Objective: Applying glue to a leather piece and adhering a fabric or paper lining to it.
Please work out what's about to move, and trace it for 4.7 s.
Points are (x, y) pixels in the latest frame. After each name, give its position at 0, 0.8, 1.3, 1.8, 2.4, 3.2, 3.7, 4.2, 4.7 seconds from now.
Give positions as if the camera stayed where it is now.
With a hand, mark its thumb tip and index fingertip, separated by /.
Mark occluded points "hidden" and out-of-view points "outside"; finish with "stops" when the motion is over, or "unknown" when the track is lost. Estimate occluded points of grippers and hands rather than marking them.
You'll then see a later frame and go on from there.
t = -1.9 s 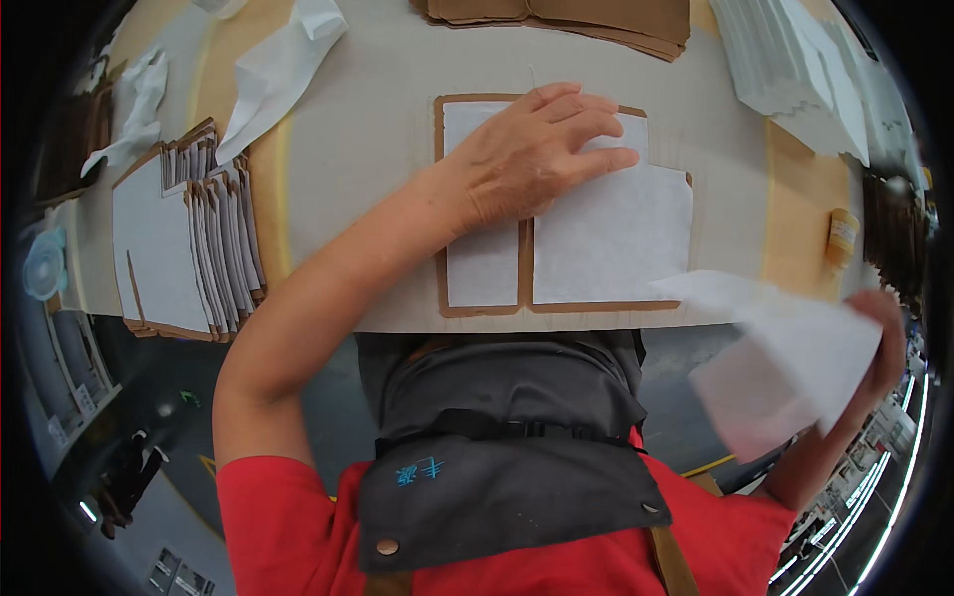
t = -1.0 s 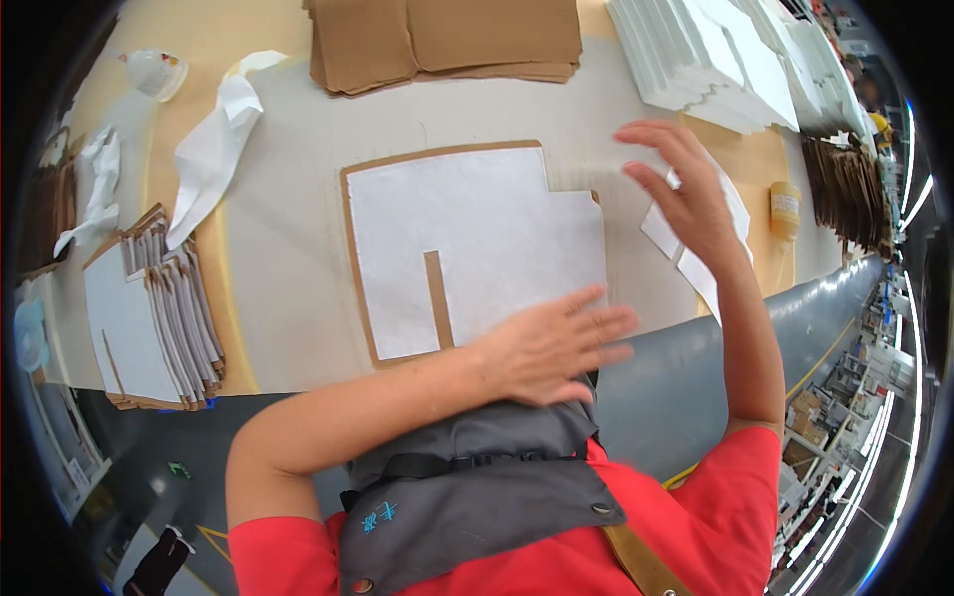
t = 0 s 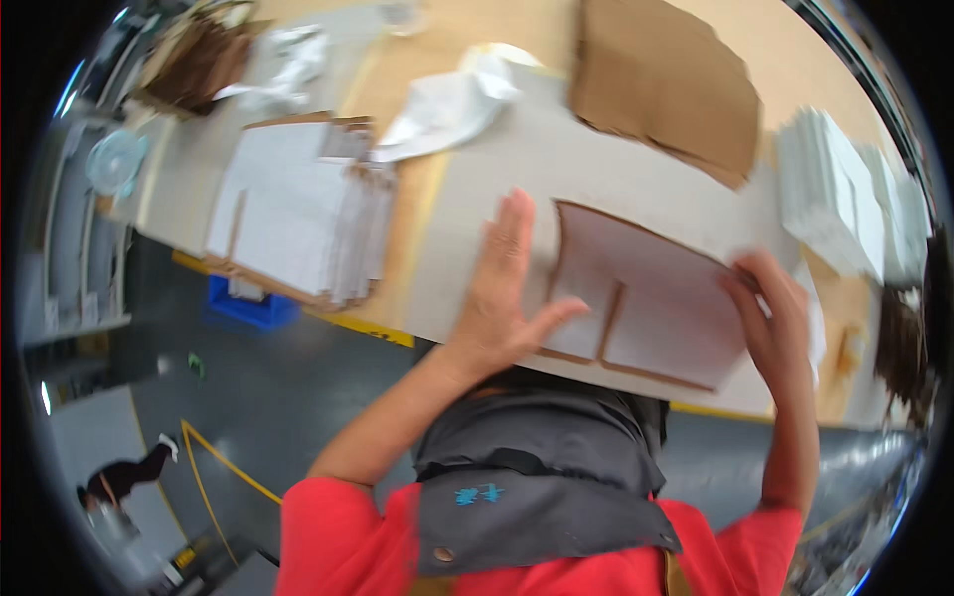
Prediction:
leather piece with white lining attached: (648, 295) (300, 184) stops
brown leather piece: (663, 82) (663, 82) (663, 82) (672, 85) (676, 83) (838, 159) (636, 300) stops
yellow glue squeeze bottle: (850, 350) (850, 350) (850, 350) (850, 350) (850, 350) (850, 350) (850, 350) (850, 350) (889, 384)
left hand: (577, 310)/(546, 217) (254, 176)/(228, 154) (262, 169)/(248, 141) (409, 77)/(415, 44) (596, 104)/(585, 95) (812, 102)/(821, 58) (570, 284)/(578, 259) (619, 364)/(646, 294) (617, 394)/(648, 324)
right hand: (726, 277)/(735, 272) (347, 127)/(364, 103) (633, 134)/(634, 125) (639, 146)/(635, 151) (649, 134)/(656, 134) (829, 200)/(801, 171) (715, 314)/(726, 293) (847, 352)/(874, 356) (881, 381)/(880, 369)

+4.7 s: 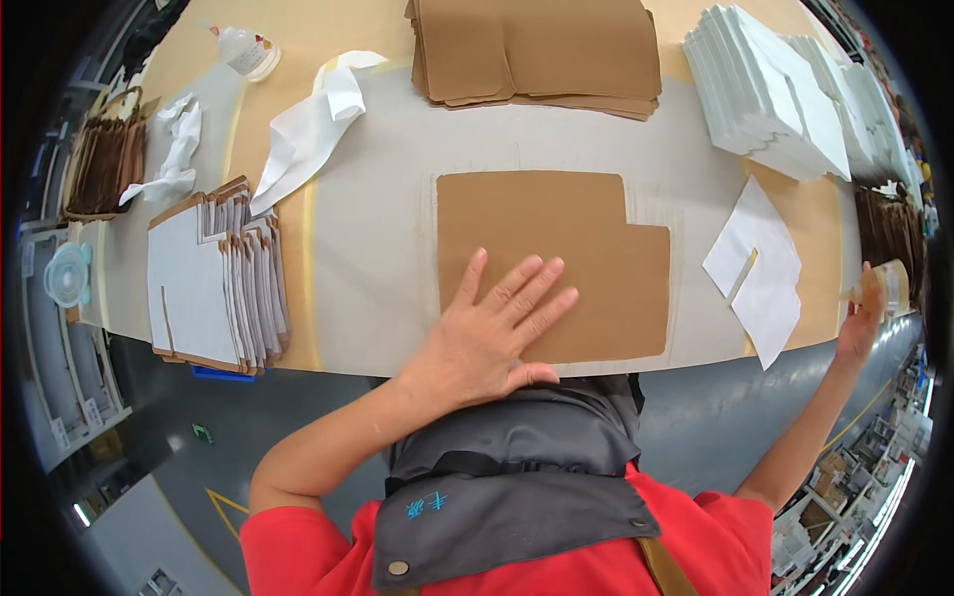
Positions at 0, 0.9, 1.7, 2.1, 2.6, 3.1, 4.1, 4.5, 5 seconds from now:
yellow glue squeeze bottle: (885, 291) (651, 229) (522, 256) (546, 262) (640, 268) (710, 254) (758, 326) (751, 390) (733, 424)
left hand: (556, 378)/(571, 295) (479, 293)/(480, 252) (485, 300)/(481, 255) (483, 299)/(482, 254) (476, 293)/(477, 257) (466, 291)/(469, 257) unknown
right hand: (876, 286)/(872, 272) (681, 304)/(708, 186) (531, 349)/(574, 232) (545, 349)/(602, 242) (604, 337)/(693, 258) (675, 315)/(760, 243) (736, 368)/(789, 308) (724, 429)/(783, 362) (702, 460)/(763, 395)

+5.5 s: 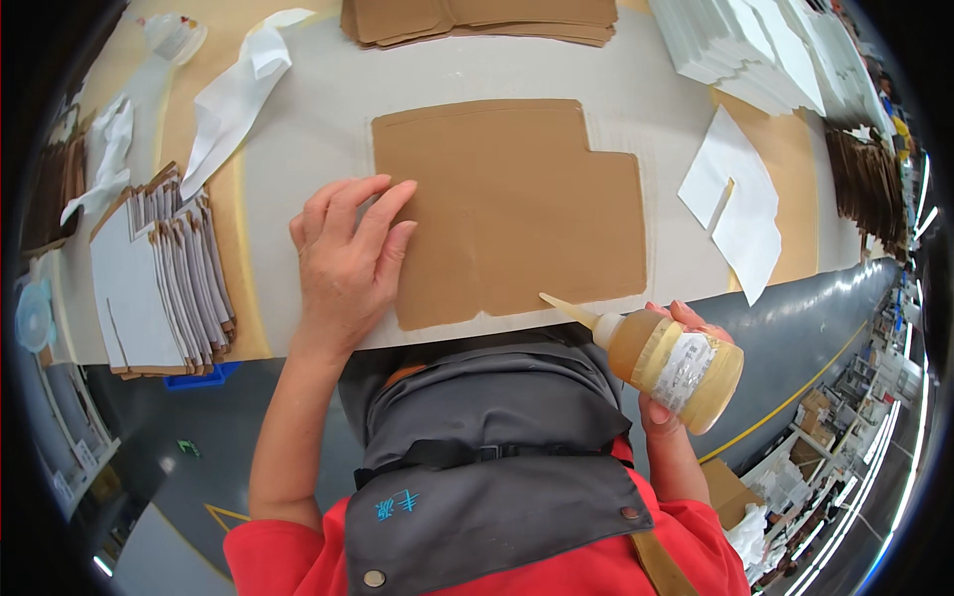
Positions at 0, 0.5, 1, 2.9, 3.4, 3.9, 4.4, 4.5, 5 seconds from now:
yellow glue squeeze bottle: (672, 367) (708, 278) (617, 286) (640, 287) (565, 301) (521, 76) (549, 176) (548, 204) (625, 295)
left hand: (403, 225)/(406, 187) (398, 221)/(403, 184) (398, 225)/(403, 186) (363, 240)/(363, 209) (364, 238)/(364, 206) (357, 242)/(354, 211) (355, 238)/(352, 208) (353, 239)/(350, 208) (354, 233)/(356, 201)
right hand: (633, 425)/(700, 325) (729, 338)/(701, 231) (561, 376)/(657, 229) (656, 339)/(661, 229) (607, 351)/(597, 228) (597, 97)/(565, 66) (610, 197)/(591, 122) (597, 233)/(586, 147) (678, 349)/(656, 217)

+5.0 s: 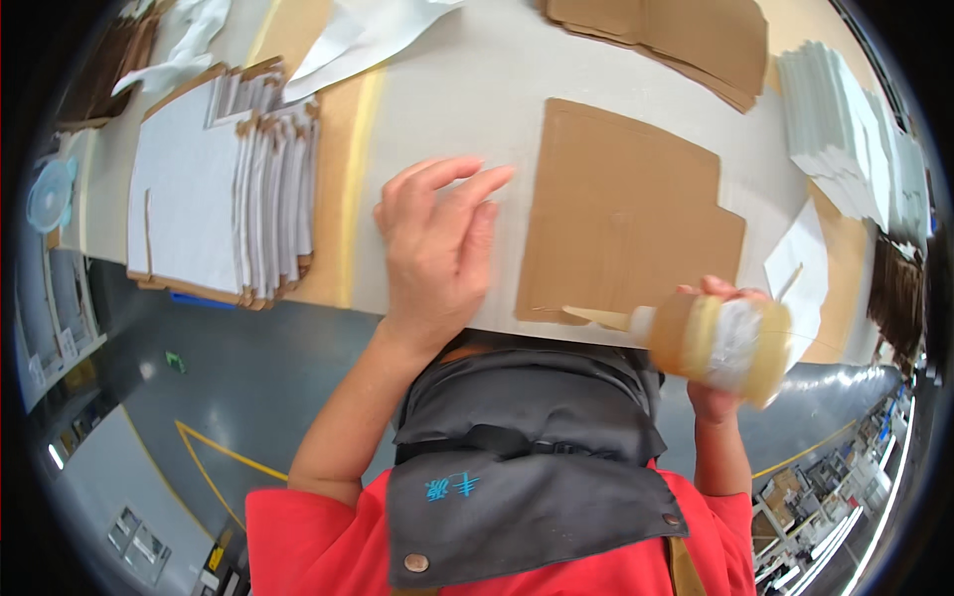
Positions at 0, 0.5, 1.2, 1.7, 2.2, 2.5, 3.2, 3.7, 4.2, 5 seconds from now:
white lining sheet: (799, 273) (799, 273) (806, 296) (889, 363) (658, 253) (624, 275) (632, 240) stops
yellow glue squeeze bottle: (718, 343) (839, 290) hidden hidden (846, 289) stops
left hand: (484, 207)/(502, 176) (444, 204)/(457, 175) (794, 259)/(805, 233) (895, 340)/(894, 328) (660, 272)/(651, 253) (553, 263)/(544, 235) (566, 199)/(559, 171) (566, 200)/(561, 173) (565, 202)/(558, 174) (573, 227)/(565, 160)
right hand: (746, 398)/(748, 282) (836, 276)/(850, 280) (825, 254)/(826, 240) (858, 362)/(834, 265) (733, 317)/(718, 286) (716, 320)/(702, 305) (724, 265)/(716, 237) stops

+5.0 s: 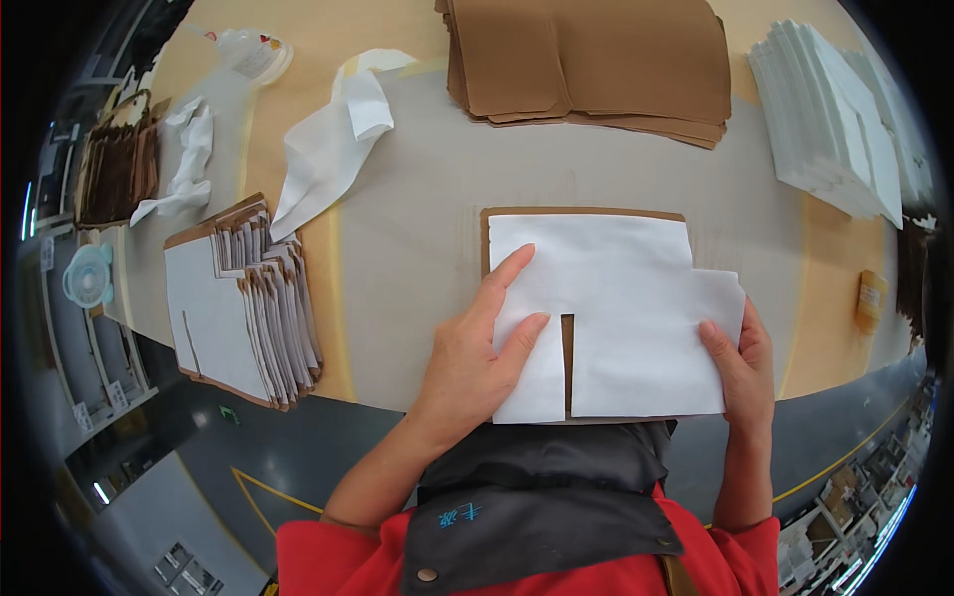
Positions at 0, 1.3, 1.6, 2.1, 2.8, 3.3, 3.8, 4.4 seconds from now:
white lining sheet: (608, 313) (607, 309) (606, 308) (603, 308) (630, 343) (567, 279) (571, 287) (582, 290)
left hand: (537, 319)/(524, 252) (521, 376)/(495, 283) (525, 381)/(491, 279) (528, 383)/(487, 276) (635, 295)/(669, 253) (643, 334)/(682, 301) (650, 360)/(688, 334) (635, 385)/(678, 382)
right hand: (704, 323)/(704, 287) (690, 334)/(700, 291) (686, 337)/(704, 292) (682, 342)/(704, 294) (689, 346)/(710, 304) (694, 356)/(723, 309) (697, 374)/(726, 327) (723, 388)/(737, 354)

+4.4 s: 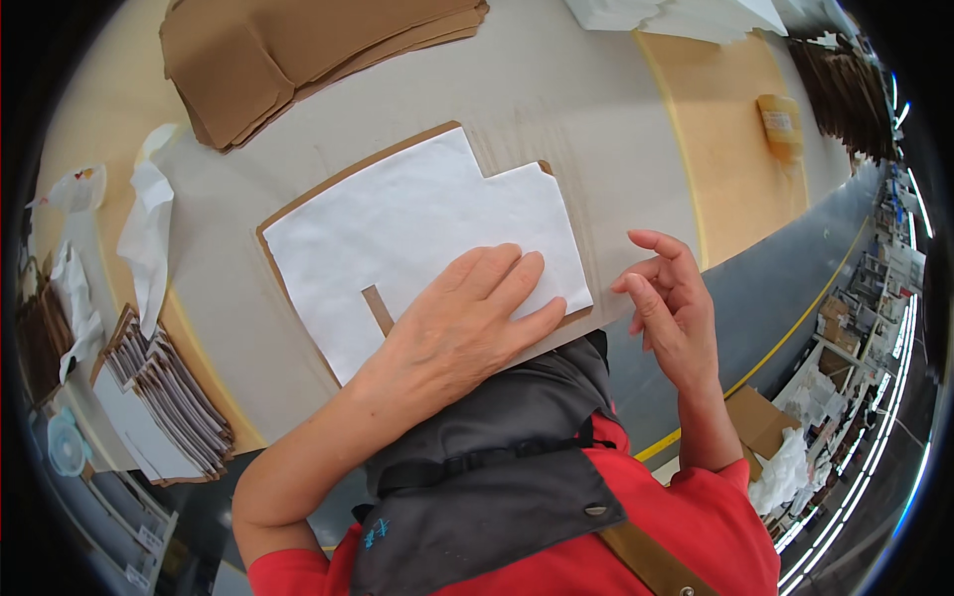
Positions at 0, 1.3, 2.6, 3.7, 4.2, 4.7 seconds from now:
left hand: (506, 323)/(555, 301) (341, 405)/(367, 372) (389, 291)/(343, 226) (440, 391)/(395, 311) (430, 307)/(377, 223) (337, 267)/(270, 212)
right hand: (624, 285)/(628, 240) (494, 372)/(457, 349) (409, 307)/(386, 197) (446, 417)/(424, 303) unknown

